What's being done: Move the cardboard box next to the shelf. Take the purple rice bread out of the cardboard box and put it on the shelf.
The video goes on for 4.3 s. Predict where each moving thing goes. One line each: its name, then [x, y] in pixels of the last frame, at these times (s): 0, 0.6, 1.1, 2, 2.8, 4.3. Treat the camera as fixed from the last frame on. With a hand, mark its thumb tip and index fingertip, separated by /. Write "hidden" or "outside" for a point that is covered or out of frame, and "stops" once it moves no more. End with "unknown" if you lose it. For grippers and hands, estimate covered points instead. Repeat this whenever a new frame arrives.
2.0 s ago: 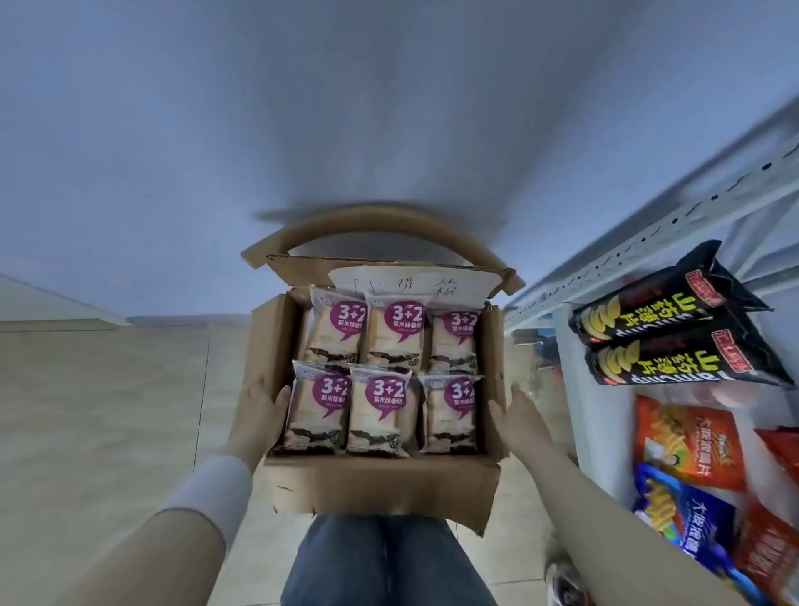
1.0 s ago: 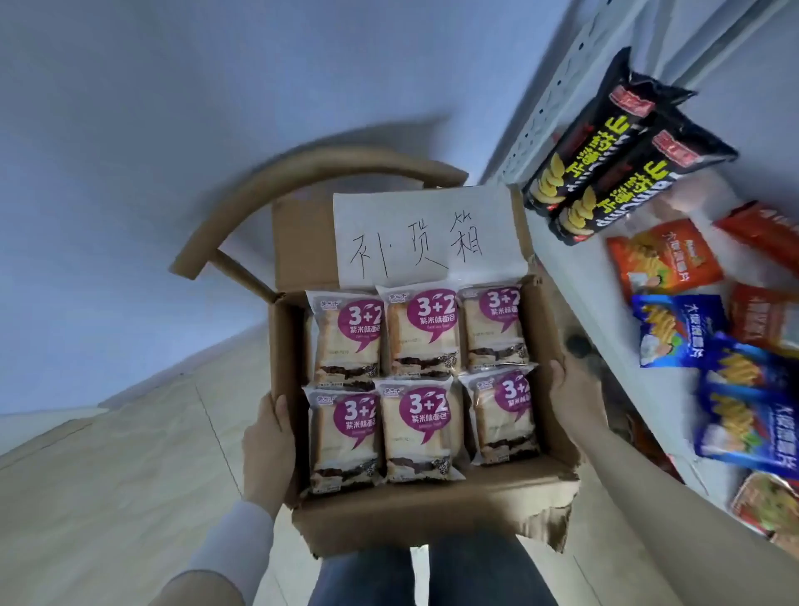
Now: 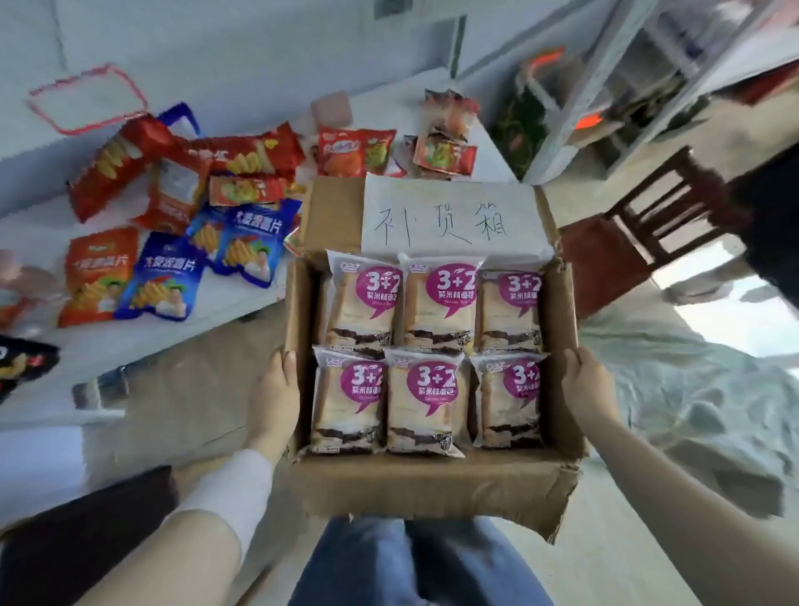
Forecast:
cardboard box: [431, 356] [609, 282] [616, 263] [609, 267] [604, 257] [604, 257]
purple rice bread pack: [362, 302] [362, 302] [362, 302] [362, 302] [641, 182] outside
purple rice bread pack: [423, 402] [423, 402] [423, 402] [423, 402] [649, 241] outside
left hand: [286, 352]/[286, 353] [544, 172]/[534, 183] [583, 169]/[574, 179] [594, 191]/[586, 184] [654, 172]/[649, 156] outside
right hand: [571, 350]/[566, 362] [762, 337]/[746, 346] [725, 302]/[716, 310] [677, 302]/[673, 318] [634, 245]/[647, 254] outside

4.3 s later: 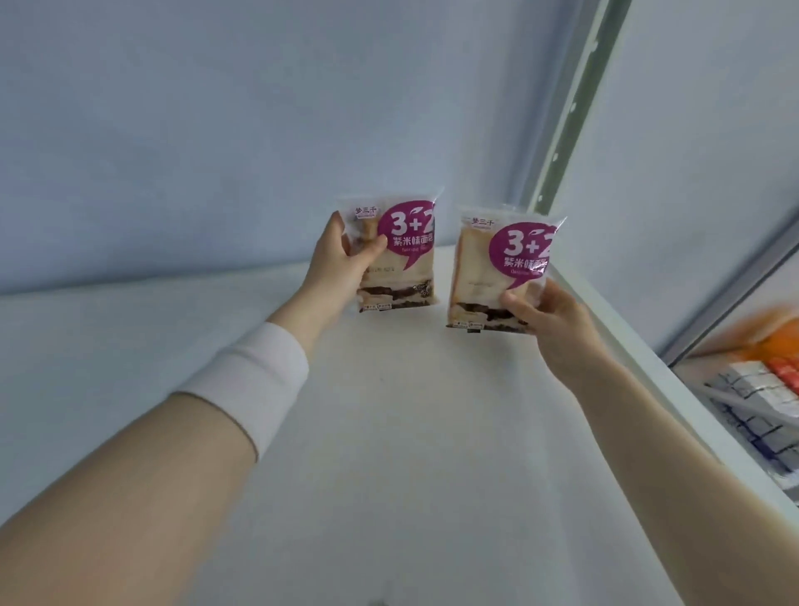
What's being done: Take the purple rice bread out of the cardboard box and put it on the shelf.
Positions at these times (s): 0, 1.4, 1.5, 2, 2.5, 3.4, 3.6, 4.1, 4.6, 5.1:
purple rice bread pack: [397, 252] [401, 210] stops
purple rice bread pack: [499, 272] [476, 211] stops
purple rice bread pack: outside outside outside outside outside outside outside outside [363, 544] [398, 255]
purple rice bread pack: outside outside outside outside outside outside outside outside [573, 555] [504, 258]
left hand: [386, 231]/[371, 225] [432, 398]/[430, 345] [455, 475]/[454, 406] outside outside outside outside outside [323, 448]/[313, 456] [381, 229]/[376, 235]
right hand: [499, 300]/[522, 305] [520, 408]/[535, 346] [559, 499]/[579, 421] outside outside outside outside outside outside [500, 285]/[511, 276]

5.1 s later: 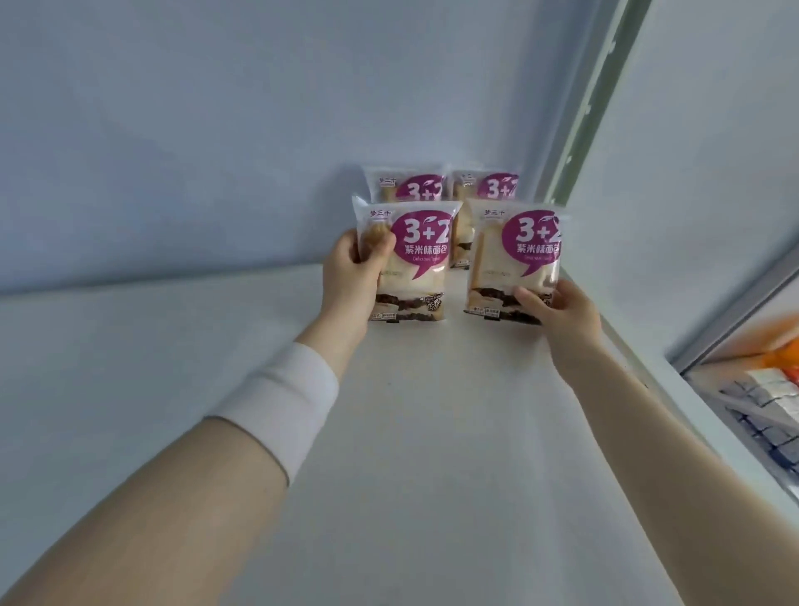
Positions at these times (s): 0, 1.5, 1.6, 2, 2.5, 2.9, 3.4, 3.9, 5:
purple rice bread pack: [408, 260] [416, 228] stops
purple rice bread pack: [516, 262] [501, 227] stops
purple rice bread pack: outside outside outside outside outside outside outside outside [560, 532]
left hand: [391, 233]/[386, 238] outside outside outside outside outside outside outside unknown
right hand: [510, 290]/[522, 281] outside outside unknown

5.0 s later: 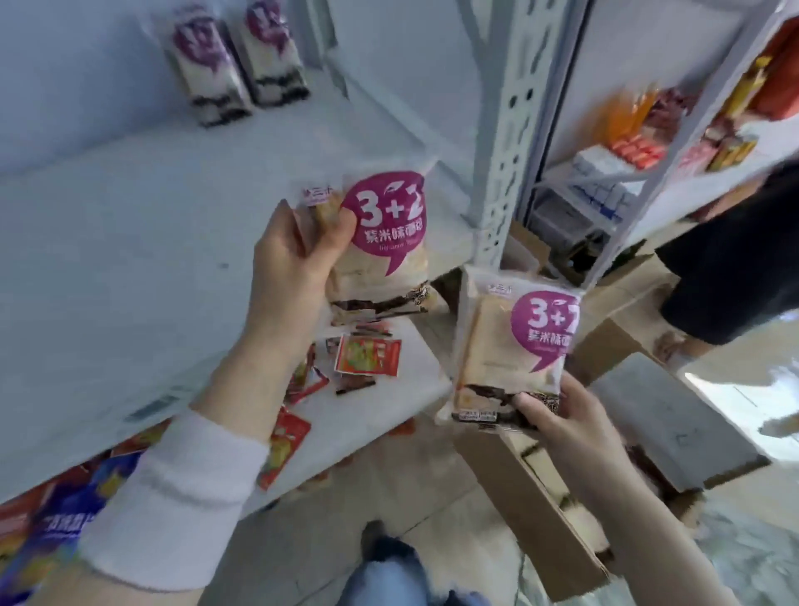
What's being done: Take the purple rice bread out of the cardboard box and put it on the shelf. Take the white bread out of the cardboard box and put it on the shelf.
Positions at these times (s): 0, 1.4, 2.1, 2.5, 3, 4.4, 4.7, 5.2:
purple rice bread pack: [375, 244] [231, 96] [216, 90] stops
purple rice bread pack: [512, 350] [291, 74] [282, 76] stops
white bread pack: [598, 441] [598, 441] [598, 441] [598, 441] [598, 441] [622, 402] [542, 357] [13, 272]
white bread pack: [597, 525] [597, 525] [597, 525] [597, 525] [597, 525] [669, 507] [627, 440] [199, 242]
left hand: [352, 210]/[341, 203] [206, 70]/[188, 75] [332, 235]/[341, 210] [585, 461]/[580, 419] [594, 489]/[582, 464] [619, 386]/[601, 375] [510, 311]/[501, 310] outside/[8, 247]
right hand: [511, 399]/[509, 379] [294, 105]/[315, 82] [404, 253]/[421, 213] [673, 524]/[694, 501] [622, 559]/[650, 568] [649, 520]/[661, 523] [615, 462]/[625, 444] [240, 261]/[271, 261]

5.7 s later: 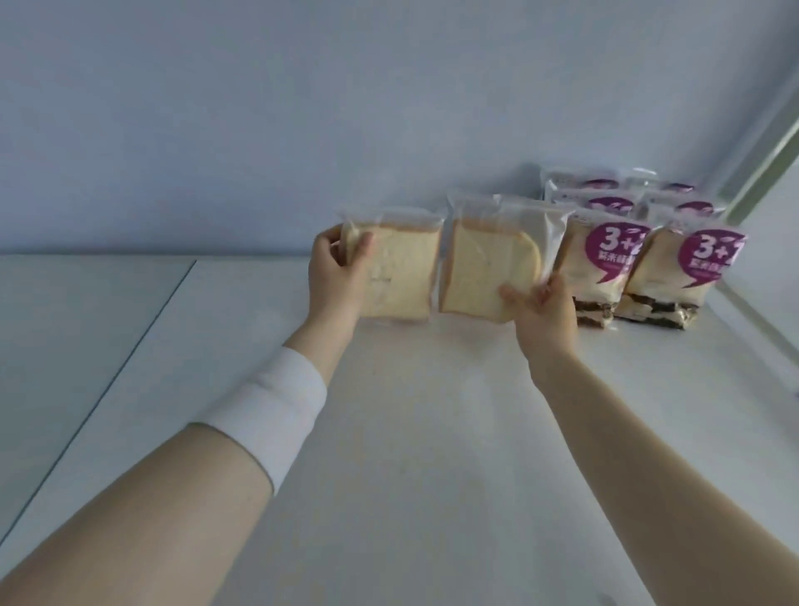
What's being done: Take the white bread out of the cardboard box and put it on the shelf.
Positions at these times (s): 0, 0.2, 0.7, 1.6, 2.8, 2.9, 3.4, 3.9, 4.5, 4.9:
white bread pack: [393, 267] [383, 241] [394, 227] [392, 204] stops
white bread pack: [493, 265] [476, 241] [480, 224] stops
left hand: [367, 235]/[351, 230] [360, 211]/[346, 208] [378, 200]/[357, 195] [453, 451]/[462, 398] outside outside outside outside unknown
right hand: [501, 286]/[526, 285] [484, 257]/[501, 254] [497, 237]/[513, 223] [577, 487]/[598, 432] outside outside outside outside unknown

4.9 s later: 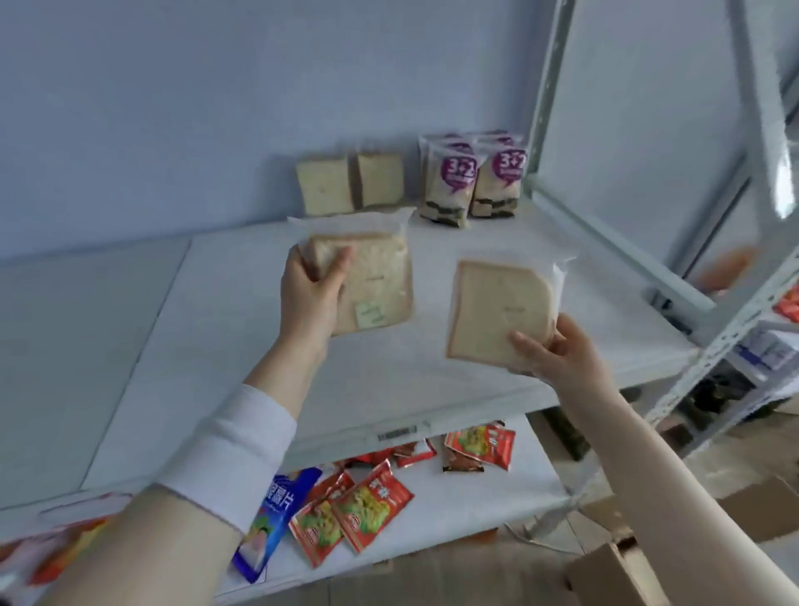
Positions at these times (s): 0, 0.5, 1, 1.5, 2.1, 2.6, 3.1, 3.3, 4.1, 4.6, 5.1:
white bread pack with green sachet: [362, 277] [321, 215] [325, 193] stops
white bread pack: [503, 312] [399, 207] [387, 187] stops
white bread pack: [677, 583] [677, 583] [677, 583] [677, 583] [677, 583] [677, 583] [677, 583] [677, 583] [692, 583] [744, 511] [423, 283]
white bread pack: outside outside outside outside outside outside outside outside outside outside [548, 343]
left hand: [348, 245]/[333, 250] [311, 199]/[299, 200] [320, 184]/[297, 179] [314, 191]/[272, 182] [474, 328]/[473, 303] outside [705, 591]/[691, 564] [669, 579]/[664, 540] [692, 580]/[682, 561] [723, 468]/[697, 452] [398, 255]/[386, 272]
right hand: [510, 338]/[520, 323] [405, 214]/[420, 205] [397, 199]/[415, 178] [388, 212]/[396, 171] [534, 347]/[545, 322] outside outside outside outside outside [548, 370]/[563, 350]

